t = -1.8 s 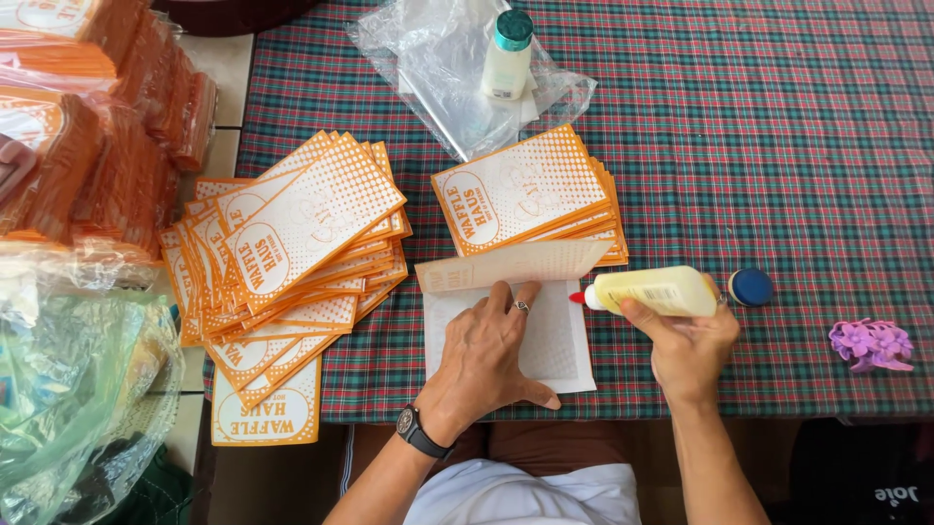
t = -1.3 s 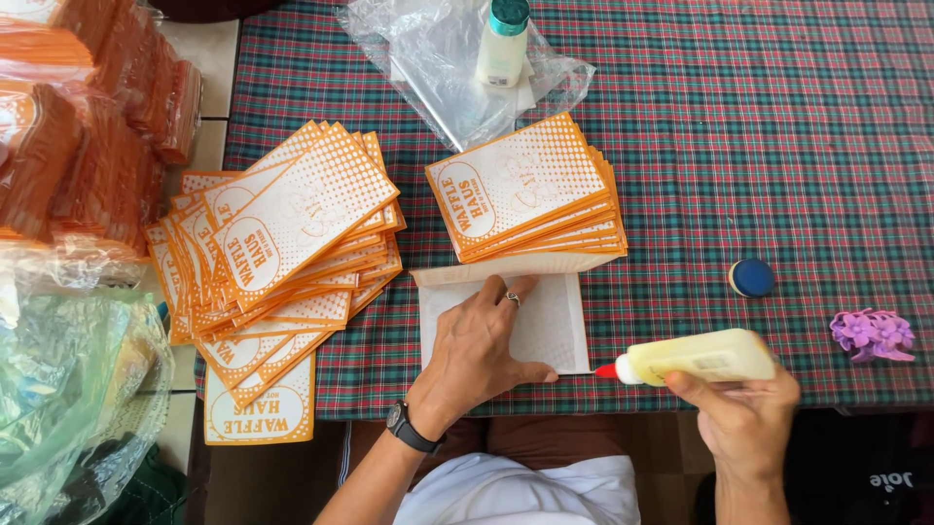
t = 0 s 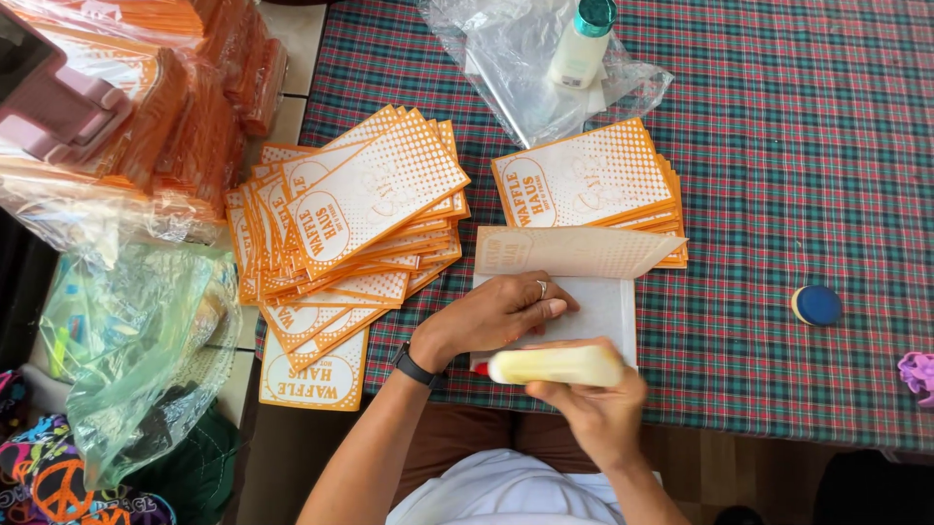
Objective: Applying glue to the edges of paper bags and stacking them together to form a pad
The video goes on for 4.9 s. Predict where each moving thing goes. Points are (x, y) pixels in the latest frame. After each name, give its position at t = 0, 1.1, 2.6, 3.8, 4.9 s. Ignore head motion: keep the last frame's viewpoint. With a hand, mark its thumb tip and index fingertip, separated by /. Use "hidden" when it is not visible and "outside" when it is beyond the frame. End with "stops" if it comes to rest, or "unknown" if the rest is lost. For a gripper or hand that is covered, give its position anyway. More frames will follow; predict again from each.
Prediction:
yellow glue bottle with red nozzle: (555, 366) (753, 315) stops
orange and white Waffle Haus paper bag: (558, 295) (550, 324) (549, 323) (365, 184) (363, 182)
orange and white Waffle Haus paper bag: (581, 178) (581, 178) (581, 178) (572, 309) (578, 329)
left hand: (560, 306)/(575, 314) (492, 378)/(511, 360) (547, 322)/(551, 277) (323, 248)/(363, 184) (609, 469)/(598, 412)
right hand: (529, 384)/(548, 351) (619, 384)/(615, 372) (623, 377)/(621, 290) (625, 347)/(605, 320) (659, 364)/(632, 337)

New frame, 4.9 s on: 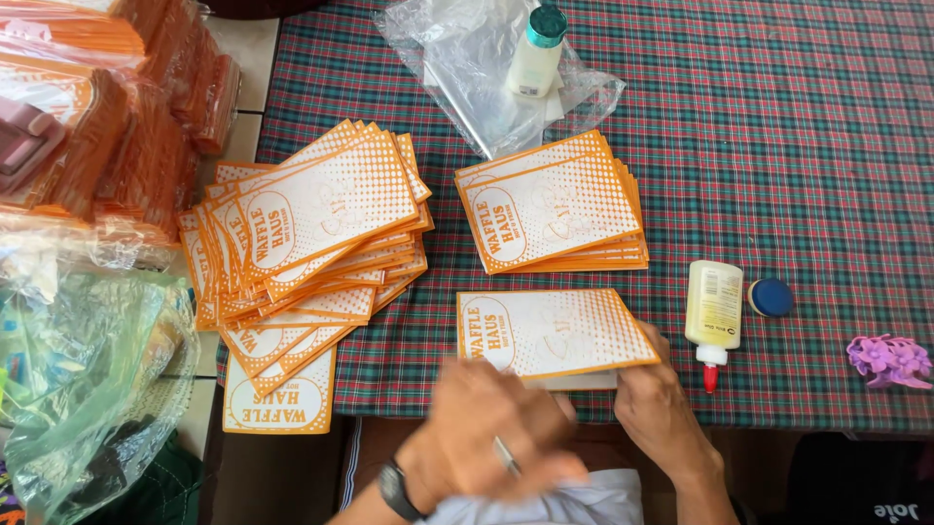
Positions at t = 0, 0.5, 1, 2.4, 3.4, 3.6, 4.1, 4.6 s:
yellow glue bottle with red nozzle: (714, 312) (714, 312) (714, 312) (678, 322) (705, 375) (689, 374) (569, 376) (616, 356)
orange and white Waffle Haus paper bag: (552, 335) (535, 332) (532, 332) (527, 329) (523, 332) (524, 331) (521, 320) (518, 313)
left hand: (582, 479)/(570, 421) (546, 354)/(592, 313) (591, 399)/(571, 345) (582, 411)/(560, 331) (577, 380)/(555, 333) (574, 382)/(567, 312) (557, 325)/(577, 310) (554, 324)/(570, 316)
right hand: (631, 364)/(603, 340) (609, 384)/(609, 362) (622, 372)/(616, 363) (664, 329)/(697, 314) (697, 388)/(726, 365) (680, 386)/(704, 365) (556, 389)/(574, 369) (613, 378)/(631, 339)

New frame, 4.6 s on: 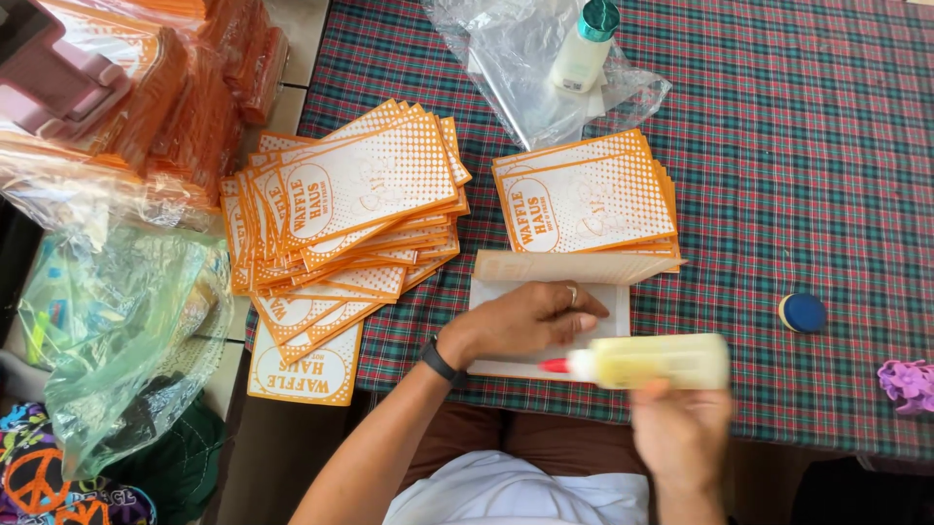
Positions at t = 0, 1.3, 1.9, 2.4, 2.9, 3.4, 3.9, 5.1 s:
yellow glue bottle with red nozzle: (648, 362) (745, 337) stops
orange and white Waffle Haus paper bag: (552, 309) (559, 331) (556, 334) (558, 335) (578, 367) (397, 228) (386, 189) (386, 189)
orange and white Waffle Haus paper bag: (587, 204) (587, 204) (587, 204) (587, 204) (593, 211) (576, 344) (576, 357) (565, 349)
left hand: (589, 323)/(604, 318) (504, 383)/(517, 366) (579, 364)/(580, 348) (496, 316)/(488, 276) (598, 463)/(579, 331) (306, 258)/(342, 194) (552, 387)/(548, 337) (605, 361)/(599, 346)
right hand: (643, 384)/(664, 346) (623, 384)/(621, 367) (625, 391)/(625, 304) (625, 387)/(625, 297) (648, 273)/(605, 205) (594, 391)/(589, 339) (679, 391)/(670, 354) (741, 348)/(799, 321)

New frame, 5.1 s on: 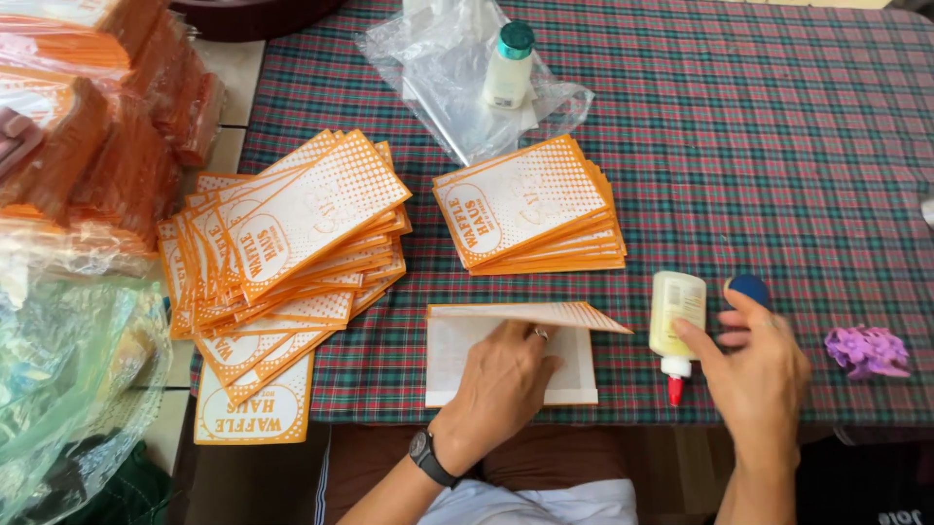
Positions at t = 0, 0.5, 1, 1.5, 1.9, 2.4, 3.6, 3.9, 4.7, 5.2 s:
yellow glue bottle with red nozzle: (677, 322) (674, 324) (656, 307) (680, 392) (686, 397) (563, 395) (697, 332) stops
orange and white Waffle Haus paper bag: (514, 350) (513, 335) (510, 336) (511, 336) (509, 327) (509, 306) (513, 356) stops
left hand: (553, 357)/(545, 343) (575, 401)/(560, 303) (576, 426)/(560, 307) (575, 422)/(555, 307) (566, 400)/(554, 306) (541, 333)/(554, 316) (472, 416)/(483, 401) (460, 407)/(479, 394) (443, 388)/(465, 372) (448, 384)/(465, 365)
right hand: (680, 328)/(729, 295) (665, 337)/(696, 308) (644, 313)/(675, 299) (673, 404)/(693, 381) (679, 407)/(707, 391) (557, 406)/(580, 387) (624, 389)/(621, 384) (584, 410)/(579, 399) stops

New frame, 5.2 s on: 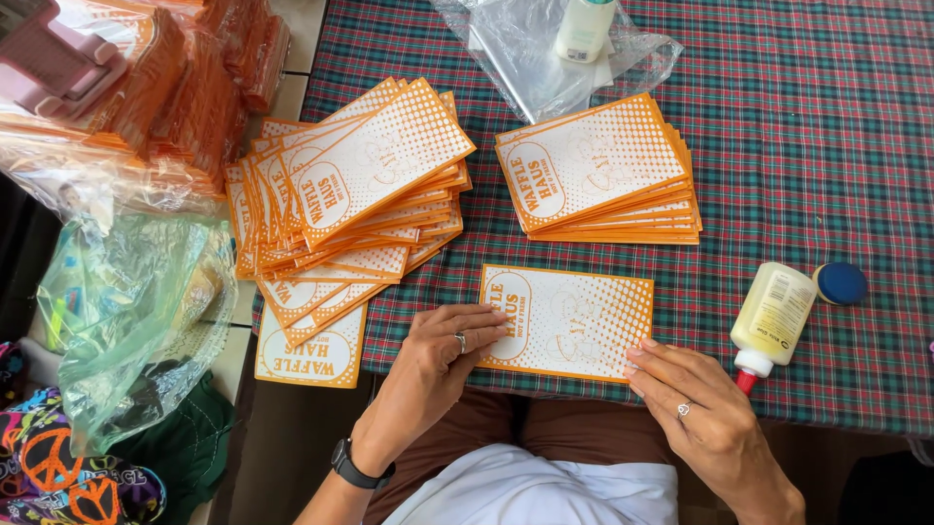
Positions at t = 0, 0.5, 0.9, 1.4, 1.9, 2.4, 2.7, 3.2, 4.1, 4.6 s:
orange and white Waffle Haus paper bag: (563, 324) (564, 323) (563, 325) (559, 325) (563, 325) (526, 372) (348, 142) (340, 156) stops
orange and white Waffle Haus paper bag: (591, 160) (591, 160) (591, 160) (591, 160) (591, 160) (584, 196) (569, 319) (575, 316) (595, 311) (589, 313)
left hand: (493, 345)/(512, 327) (483, 345)/(511, 331) (483, 341)/(513, 327) (601, 330)/(596, 274) (467, 312)/(468, 257) (525, 376)/(554, 330) (387, 191)/(358, 131) (529, 324)/(534, 304) (502, 324)/(517, 335) (513, 317)/(540, 303)
right hand: (634, 386)/(626, 372) (652, 376)/(632, 367) (647, 382)/(636, 298) (646, 385)/(632, 300) (659, 365)/(634, 309) (642, 222)/(608, 198) (591, 370)/(587, 332) (693, 366)/(691, 322) (694, 369)/(662, 314) (528, 396)/(518, 357)

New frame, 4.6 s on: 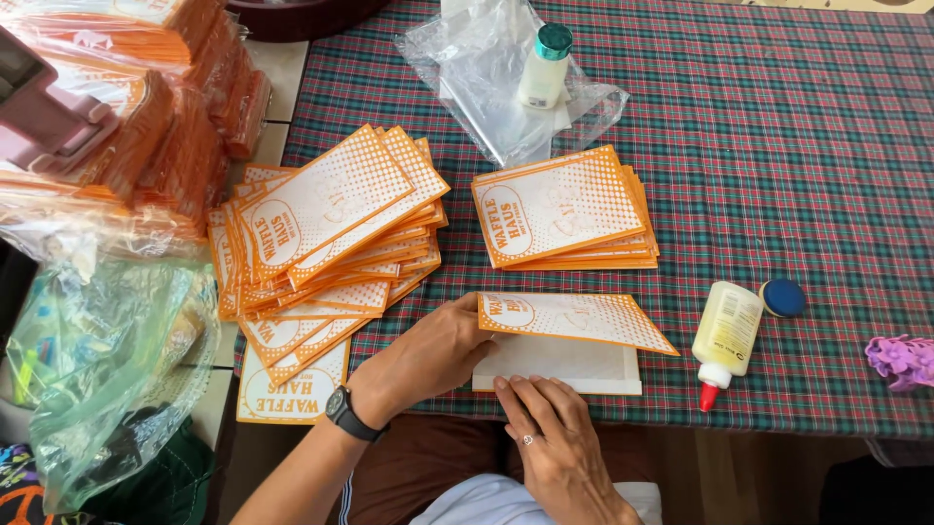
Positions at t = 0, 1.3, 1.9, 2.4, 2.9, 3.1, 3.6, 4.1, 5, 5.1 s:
yellow glue bottle with red nozzle: (725, 334) (725, 334) (725, 334) (725, 334) (725, 334) (725, 334) (727, 334) (739, 319) (711, 348) (716, 370)
orange and white Waffle Haus paper bag: (563, 335) (563, 339) (560, 337) (557, 337) (559, 338) (559, 336) (559, 311) (558, 317) stops
left hand: (494, 344)/(518, 328) (497, 385)/(493, 369) (498, 384)/(514, 365) (494, 381)/(492, 372) (503, 385)/(506, 367) (504, 386)/(496, 356) (539, 356)/(559, 318) (610, 364)/(595, 296) (607, 416)/(591, 286) (610, 412)/(596, 285)
right hand: (512, 419)/(500, 382) (540, 420)/(502, 387) (595, 426)/(608, 391) (509, 419)/(508, 390) (517, 436)/(519, 390) (610, 427)/(622, 392) (729, 339)/(770, 313) (736, 333)/(763, 308) (708, 359)/(735, 341) (716, 381)/(731, 366)

